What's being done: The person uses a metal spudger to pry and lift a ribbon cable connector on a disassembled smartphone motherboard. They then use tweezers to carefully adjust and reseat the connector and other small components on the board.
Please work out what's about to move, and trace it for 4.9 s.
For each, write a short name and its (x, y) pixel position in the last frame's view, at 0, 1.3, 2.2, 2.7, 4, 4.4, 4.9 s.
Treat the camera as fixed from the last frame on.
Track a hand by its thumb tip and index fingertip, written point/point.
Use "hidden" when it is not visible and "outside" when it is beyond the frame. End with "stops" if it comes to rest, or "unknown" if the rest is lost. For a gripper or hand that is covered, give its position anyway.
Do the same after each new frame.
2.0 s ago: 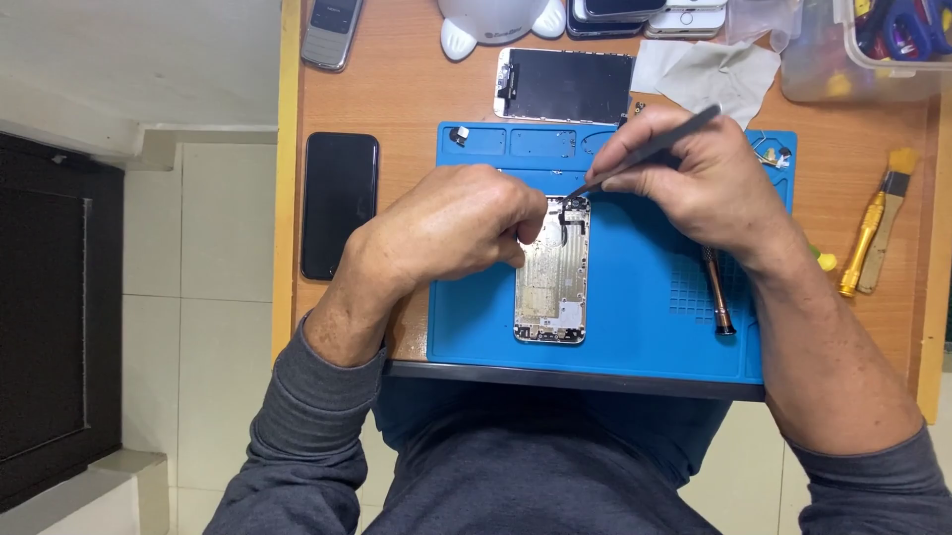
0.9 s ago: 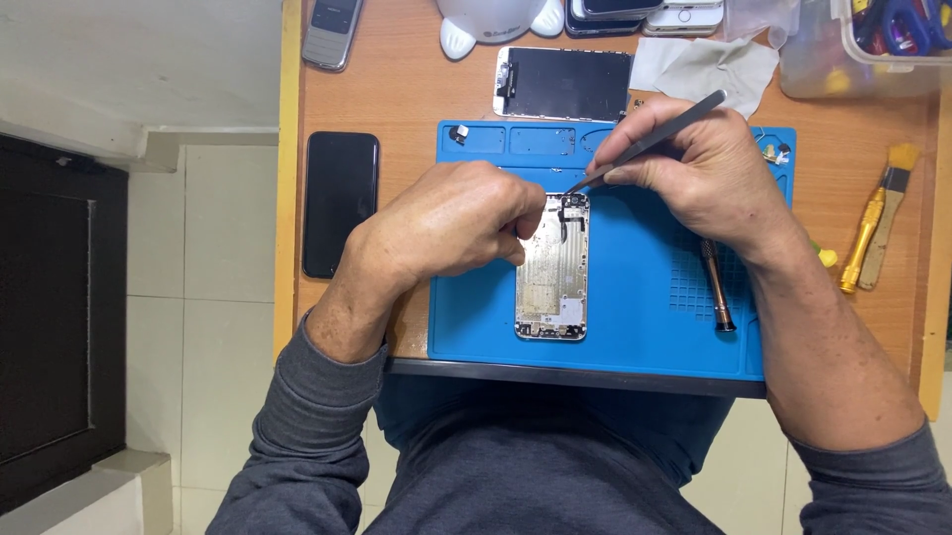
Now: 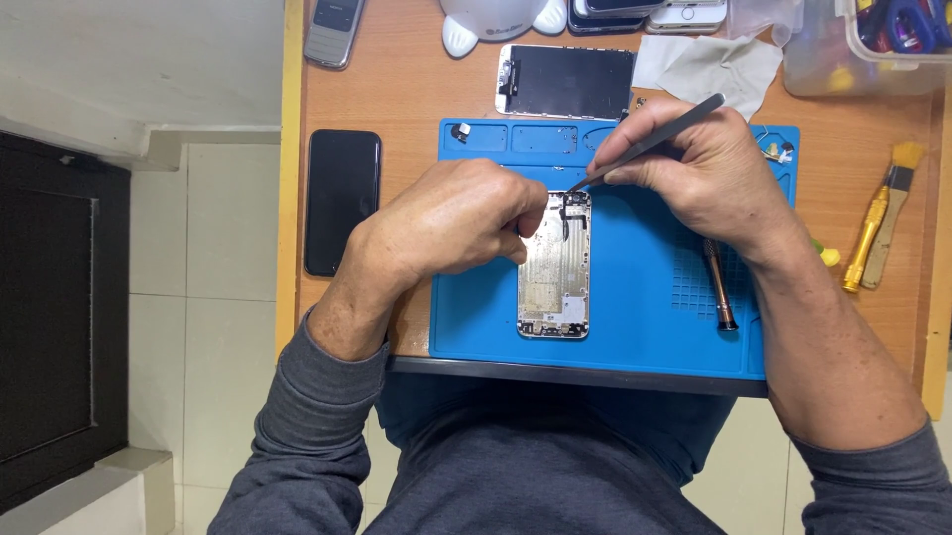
left hand: (518, 257)/(511, 238) (520, 253)/(526, 215) (525, 230)/(541, 189) (520, 227)/(548, 186) stops

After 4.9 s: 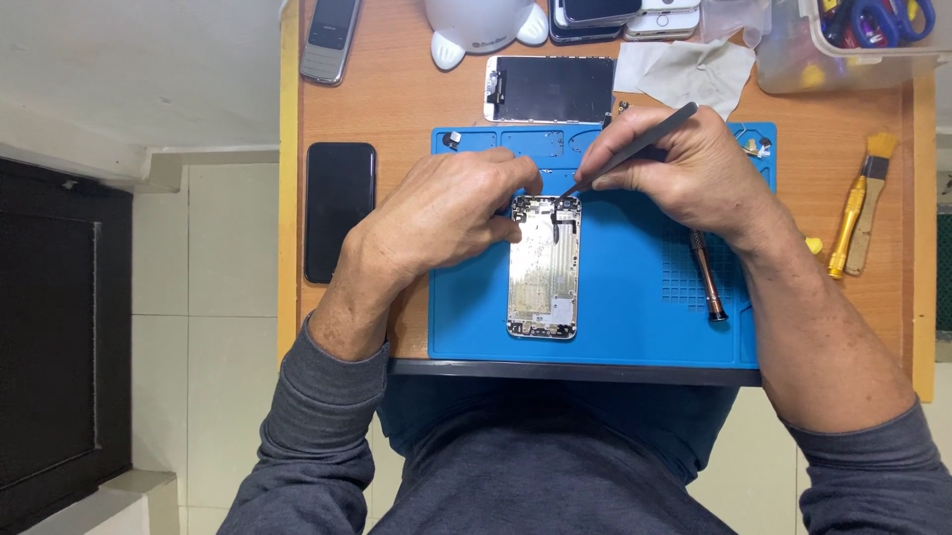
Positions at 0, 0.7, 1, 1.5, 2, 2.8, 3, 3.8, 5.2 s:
metal tweezers: (629, 152) (629, 147) (632, 146) (629, 151) (631, 151) (633, 146) (629, 148) (668, 151) (581, 207)
left hand: (512, 228)/(540, 186) (510, 228)/(540, 189) (515, 237)/(533, 192) (515, 236)/(532, 192) (516, 238)/(532, 194) (517, 241)/(529, 197) (517, 238)/(529, 196) (557, 174)/(530, 183) (565, 345)/(552, 310)
right hand: (584, 178)/(577, 169) (585, 177)/(580, 166) (591, 175)/(589, 169) (589, 180)/(585, 174) (591, 181)/(585, 175) (593, 175)/(589, 170) (590, 179)/(586, 171) (651, 164)/(654, 142) (593, 198)/(588, 205)

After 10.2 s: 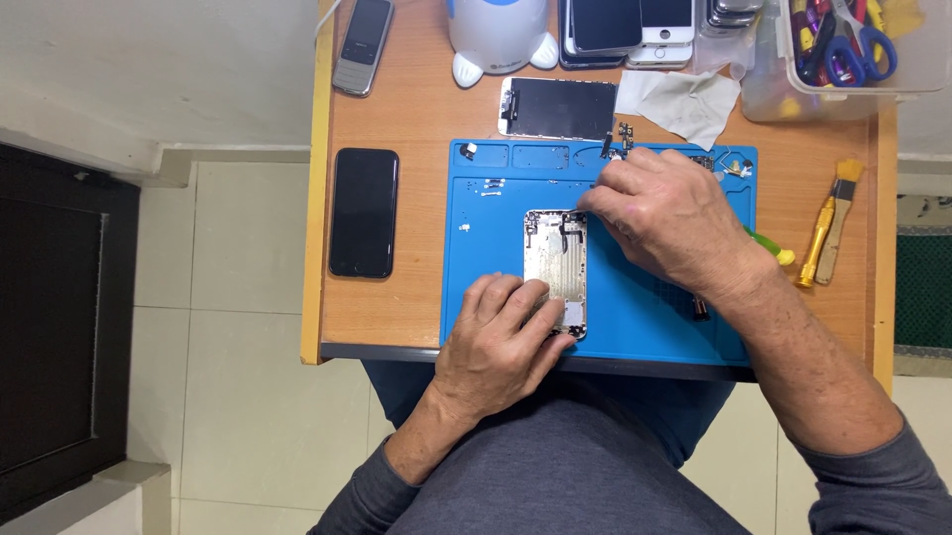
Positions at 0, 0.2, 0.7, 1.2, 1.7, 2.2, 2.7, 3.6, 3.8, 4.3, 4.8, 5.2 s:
metal tweezers: (580, 214) (580, 214) (582, 213) (585, 212) (583, 215) (583, 212) (583, 211) (587, 209) (587, 210) (584, 210) (586, 212) (630, 224)
right hand: (593, 198)/(596, 211) (592, 200)/(595, 211) (592, 205)/(592, 214) (596, 207)/(596, 214) (592, 208)/(591, 216) (592, 206)/(594, 212) (590, 204)/(587, 212) (596, 203)/(589, 212) (598, 204)/(593, 212) (594, 202)/(589, 210) (596, 204)/(593, 212) (632, 231)/(618, 216)

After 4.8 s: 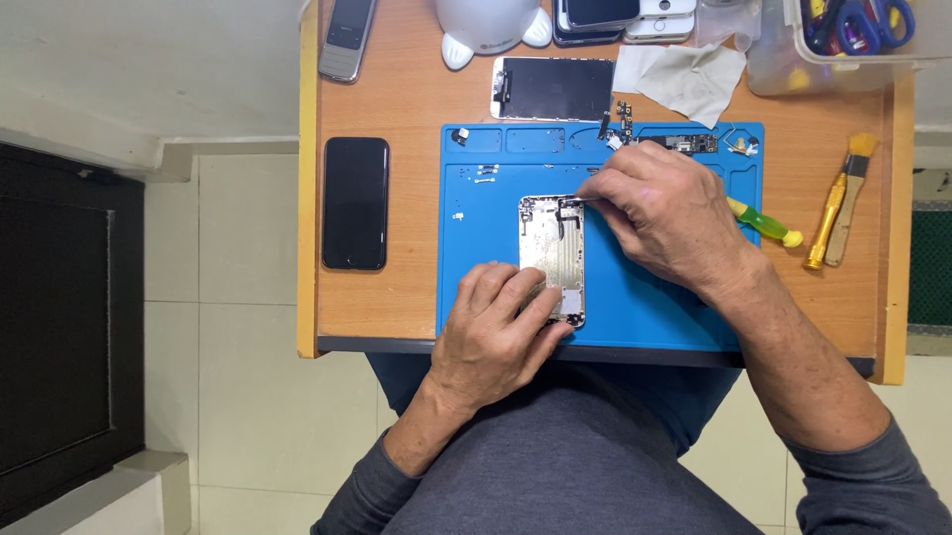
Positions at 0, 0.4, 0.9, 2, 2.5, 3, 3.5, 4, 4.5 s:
metal tweezers: (580, 198) (626, 209) (636, 347) (615, 279) stops
open silver phone housing: (552, 260) (554, 261) (535, 232) (547, 184) (549, 186) (558, 186) (559, 178) (565, 175) (566, 174)
left hand: (572, 322)/(558, 294) (573, 324)/(560, 293) (545, 287)/(542, 266) (528, 160)/(513, 73) (545, 131)/(550, 95) (539, 131)/(550, 89) (542, 128)/(543, 89) stops
right hand: (590, 189)/(587, 197) (627, 216)/(613, 201) (604, 244)/(587, 213) (577, 131)/(579, 149) (581, 127)/(579, 160) (580, 125)/(575, 148) (584, 131)/(574, 122) (584, 126)/(581, 107) (584, 126)/(583, 112)

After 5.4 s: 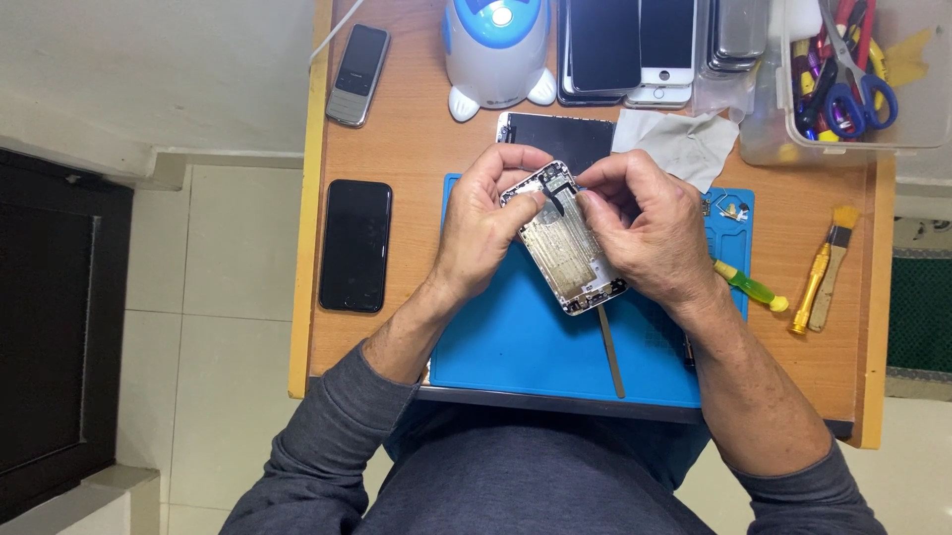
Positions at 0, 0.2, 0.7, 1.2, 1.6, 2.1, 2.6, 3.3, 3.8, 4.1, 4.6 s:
open silver phone housing: (564, 238) (564, 237) (564, 244) (569, 248) (573, 251) (574, 253) (571, 250) (571, 252) (575, 250) (530, 311) (543, 331)
left hand: (542, 199)/(548, 156) (544, 195)/(549, 160) (550, 197)/(551, 165) (554, 202)/(558, 171) (550, 204)/(558, 171) (550, 198)/(557, 171) (547, 200)/(559, 173) (549, 201)/(559, 174) (545, 198)/(555, 166) (518, 251)/(521, 220) (531, 290)/(527, 261)
right hand: (583, 193)/(581, 180) (583, 193)/(581, 181) (565, 196)/(570, 176) (573, 191)/(572, 188) (575, 192)/(574, 190) (569, 197)/(569, 196) (570, 198)/(571, 191) (570, 197)/(571, 187) (595, 182)/(585, 167) (630, 171)/(625, 159) (805, 116)/(781, 107)

